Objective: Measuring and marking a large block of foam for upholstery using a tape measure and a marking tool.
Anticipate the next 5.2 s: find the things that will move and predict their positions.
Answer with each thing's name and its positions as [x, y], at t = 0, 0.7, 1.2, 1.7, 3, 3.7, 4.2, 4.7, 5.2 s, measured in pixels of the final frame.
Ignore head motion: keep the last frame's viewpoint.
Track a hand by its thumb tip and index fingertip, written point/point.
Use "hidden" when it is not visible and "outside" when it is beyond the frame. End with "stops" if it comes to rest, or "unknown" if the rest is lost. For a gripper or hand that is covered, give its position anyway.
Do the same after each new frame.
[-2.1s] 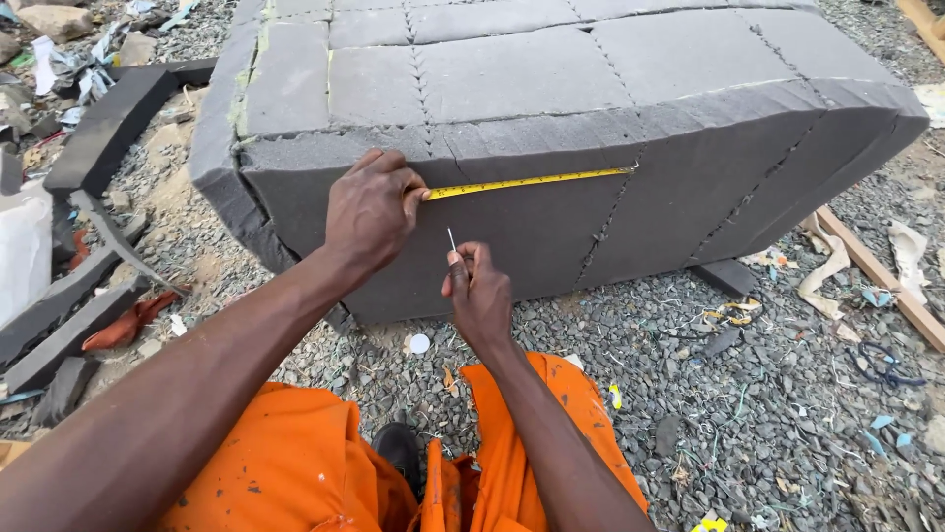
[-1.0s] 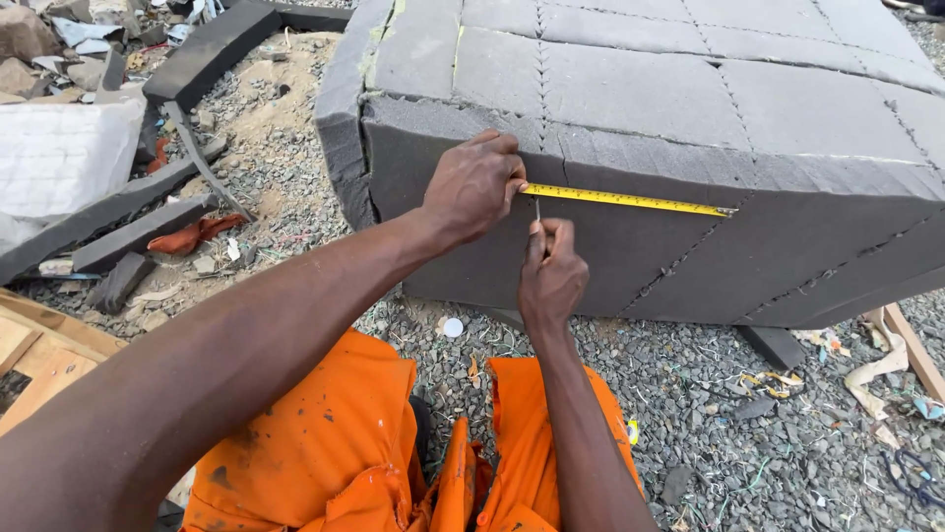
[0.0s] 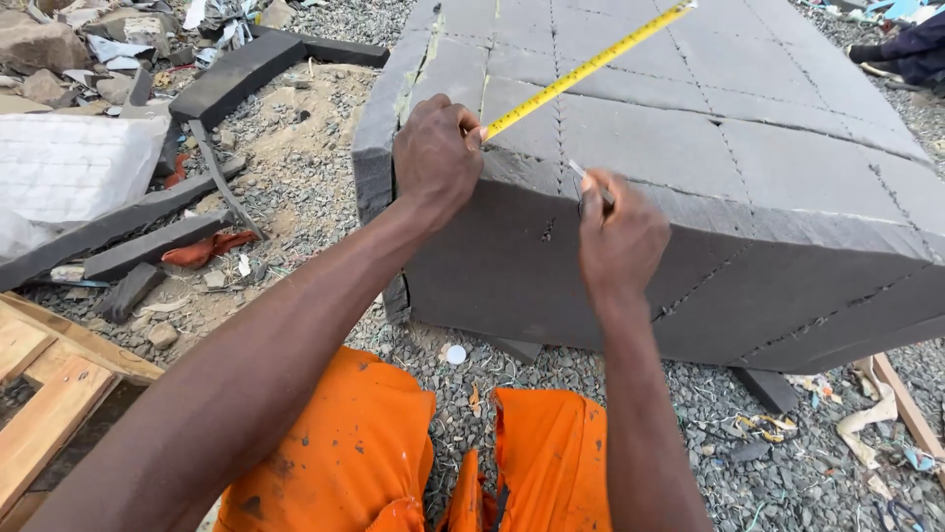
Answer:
yellow tape measure: [585, 69] [573, 56] [546, 73] [547, 75] [528, 116] [535, 159] [509, 165] [510, 178] [594, 268]
metal marking nail: [577, 170] [572, 149] [569, 137] hidden hidden [562, 229] [554, 242] [559, 244] hidden
left hand: [477, 129]/[476, 141] [481, 123]/[476, 129] [475, 121]/[469, 129] [475, 122]/[472, 131] [491, 132]/[481, 137] [494, 164]/[485, 174] [485, 166]/[474, 177] [484, 179]/[473, 187] [498, 259]/[489, 254]
right hand: [589, 181]/[592, 173] [588, 77]/[580, 85] [595, 122]/[572, 134] [592, 145]/[585, 145] [515, 333]/[508, 333] [561, 240]/[562, 232] [555, 250]/[557, 242] [560, 246]/[563, 237] [481, 356]/[479, 359]

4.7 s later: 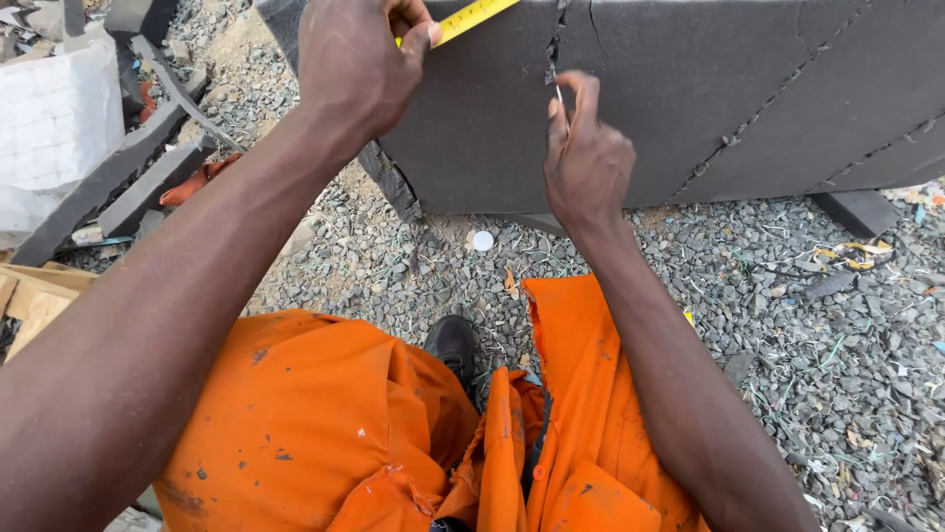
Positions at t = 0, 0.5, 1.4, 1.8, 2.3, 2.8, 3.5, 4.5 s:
yellow tape measure: [472, 15] [611, 120] [610, 171] [612, 169] [614, 164] [613, 168] [575, 226] [585, 218]
metal marking nail: [560, 96] hidden hidden hidden [538, 190] [530, 210] hidden [530, 242]
left hand: [439, 24]/[425, 41] [486, 134]/[475, 131] [522, 177]/[507, 177] [518, 176]/[516, 174] [513, 171]/[513, 168] [518, 173]/[512, 173] [501, 230]/[491, 226] [511, 225]/[506, 220]
right hand: [560, 98]/[563, 86] [492, 252]/[492, 256] [509, 271]/[498, 241] [553, 256]/[541, 245] [539, 207]/[535, 205] [531, 218]/[531, 214] [540, 284]/[547, 282] [532, 251]/[530, 245]

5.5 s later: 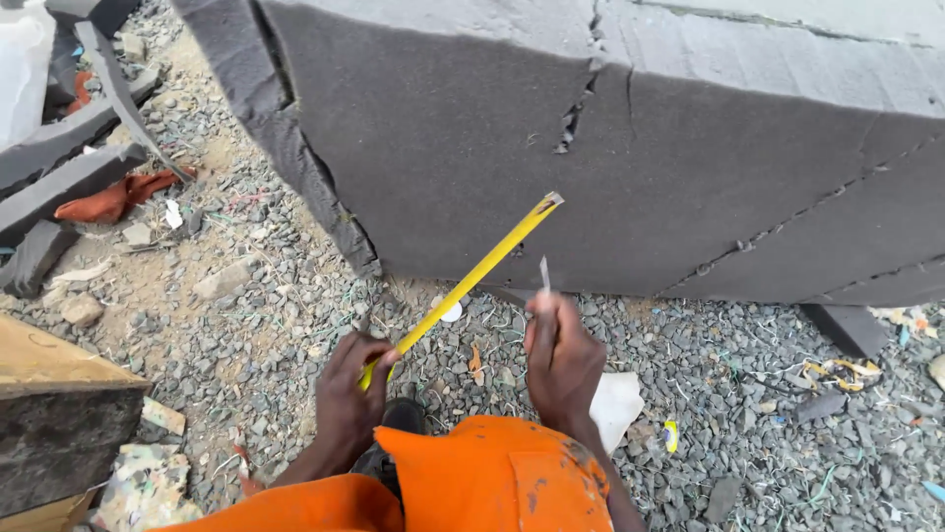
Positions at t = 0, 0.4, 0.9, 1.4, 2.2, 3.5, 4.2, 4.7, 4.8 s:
yellow tape measure: [472, 278] [344, 297] [332, 306] [338, 304] [299, 292] outside outside [236, 9] [237, 21]
metal marking nail: [545, 275] [576, 96] [536, 253] [505, 317] [513, 303] outside outside outside outside
left hand: [393, 354]/[391, 352] [312, 396]/[312, 396] [295, 402]/[295, 403] [300, 399]/[298, 401] [257, 378]/[264, 376] outside outside/[236, 17] [180, 43]/[174, 36] [183, 56]/[189, 59]
right hand: [547, 307]/[528, 309] [568, 135]/[552, 150] [527, 276]/[524, 279] [496, 329]/[497, 329] [517, 325]/[507, 335] outside/[538, 19] outside outside outside

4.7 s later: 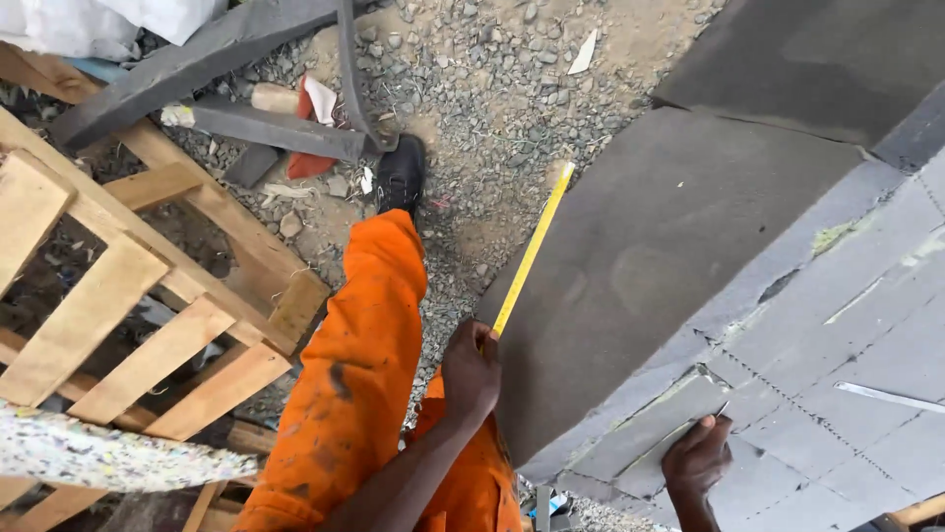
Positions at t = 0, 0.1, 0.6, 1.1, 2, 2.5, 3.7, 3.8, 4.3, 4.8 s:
yellow tape measure: [532, 251] [525, 243] [469, 251] [441, 345] [551, 393] [603, 394] [590, 403] [590, 402] [594, 399] [540, 338]
metal marking nail: [721, 409] [720, 408] [732, 387] [746, 392] [752, 391] [707, 386] [689, 300] [689, 300] [687, 303] [641, 258]
left hand: [490, 336]/[492, 344] [486, 330]/[488, 331] [442, 344]/[446, 352] [428, 409]/[433, 418] [488, 431]/[492, 436] [526, 431]/[529, 439] [514, 474]/[513, 476] [516, 471]/[520, 469] [519, 459]/[526, 458] [477, 406]/[484, 402]
right hand: [710, 420]/[705, 423] [707, 420]/[703, 421] [721, 401]/[713, 398] [728, 407]/[730, 402] [736, 401]/[737, 406] [740, 408]/[720, 398] [680, 312]/[687, 302] [679, 313]/[688, 301] [679, 316]/[685, 304] [637, 278]/[641, 261]

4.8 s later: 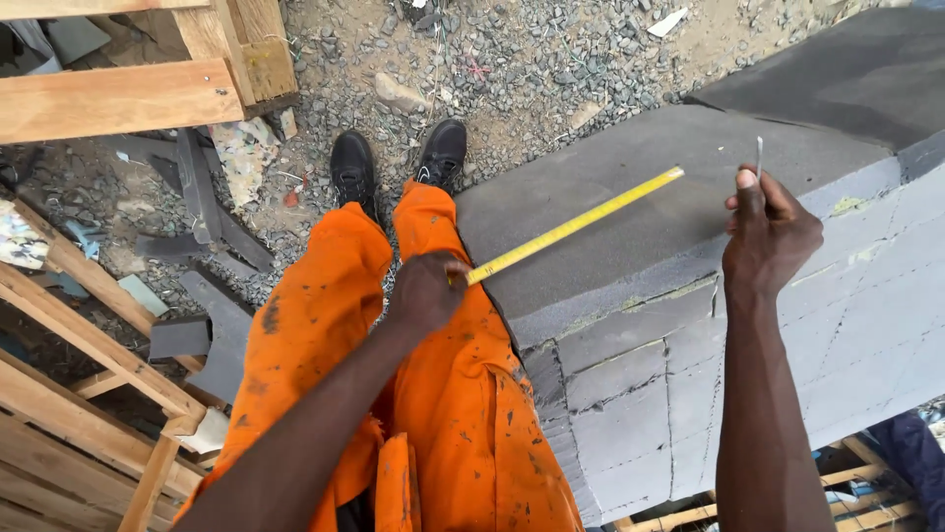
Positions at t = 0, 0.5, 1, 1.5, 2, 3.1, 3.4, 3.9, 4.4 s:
yellow tape measure: [574, 225] [550, 211] [556, 221] [556, 222] [558, 223] [524, 183] stops
metal marking nail: [759, 155] [638, 138] [698, 133] [664, 179] [661, 182] [584, 231] [587, 228] [602, 177] [612, 145]
left hand: [466, 275]/[472, 275] [463, 254]/[475, 260] [461, 258]/[478, 262] [469, 250]/[474, 257] [473, 256]/[476, 257] [453, 223]/[456, 221] stops
right hand: [748, 171]/[746, 164] [637, 154]/[636, 152] [726, 137]/[695, 137] [673, 172]/[665, 173] [676, 180]/[670, 182] [597, 246]/[591, 238] [600, 241]/[597, 237] [606, 137]/[604, 132] [623, 138]/[612, 144]

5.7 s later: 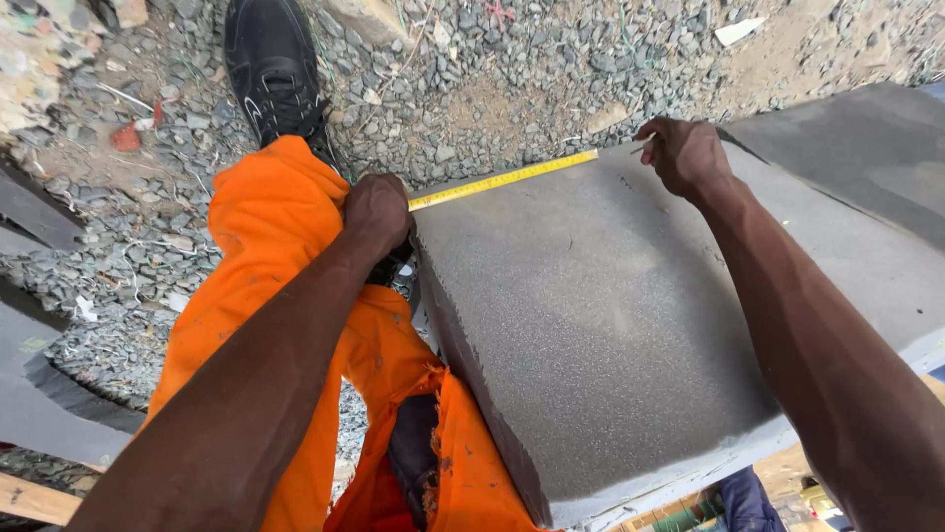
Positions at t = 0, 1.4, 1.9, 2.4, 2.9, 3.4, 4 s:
yellow tape measure: [502, 179] [500, 176] [512, 193] [536, 250] [540, 248] [492, 168] [491, 143]
metal marking nail: [642, 145] [597, 148] [642, 167] [672, 202] [663, 221] hidden hidden
left hand: [413, 189]/[402, 209] [401, 197]/[393, 188] [408, 227]/[402, 227] [438, 272]/[427, 270] [437, 264]/[427, 258] [406, 236]/[388, 235] [376, 211]/[384, 231]
right hand: [652, 146]/[637, 146] [605, 142]/[598, 147] [650, 159]/[645, 168] [695, 202]/[678, 202] [679, 220]/[662, 221] [641, 166]/[631, 169] [597, 161]/[590, 170]

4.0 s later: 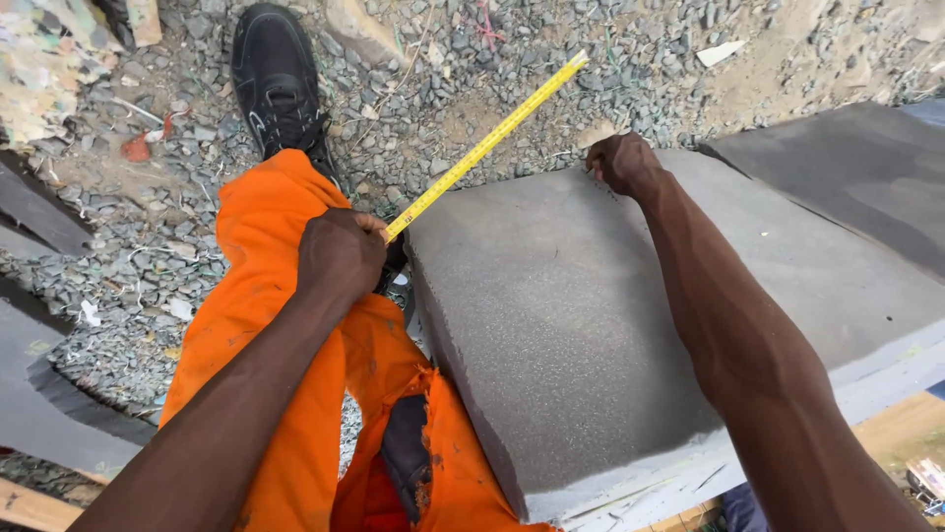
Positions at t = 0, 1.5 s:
yellow tape measure: [484, 145] [476, 169]
left hand: [372, 209]/[380, 229] [365, 238]/[371, 251]
right hand: [590, 166]/[584, 175] [844, 374]/[820, 356]

